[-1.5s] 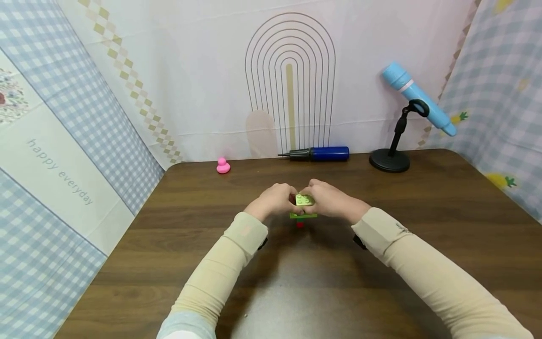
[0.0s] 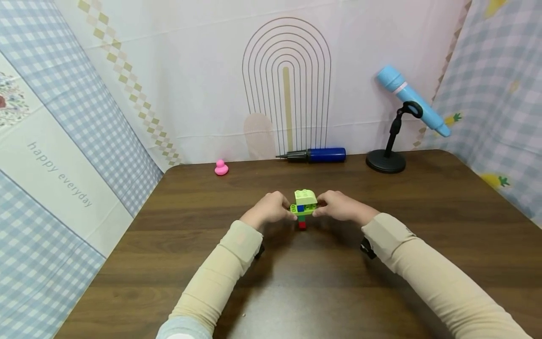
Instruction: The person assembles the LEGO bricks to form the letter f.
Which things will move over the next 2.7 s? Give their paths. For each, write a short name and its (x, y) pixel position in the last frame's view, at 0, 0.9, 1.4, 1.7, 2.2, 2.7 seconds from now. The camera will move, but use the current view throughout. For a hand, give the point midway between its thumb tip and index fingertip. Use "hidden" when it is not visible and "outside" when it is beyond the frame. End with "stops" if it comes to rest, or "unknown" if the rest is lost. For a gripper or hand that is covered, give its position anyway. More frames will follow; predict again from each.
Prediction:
multicolored LEGO brick assembly: (304, 207) (306, 208) (308, 208) (309, 209) (311, 214) (312, 219)
right hand: (316, 212) (318, 213) (320, 213) (323, 213) (325, 216) (325, 221)

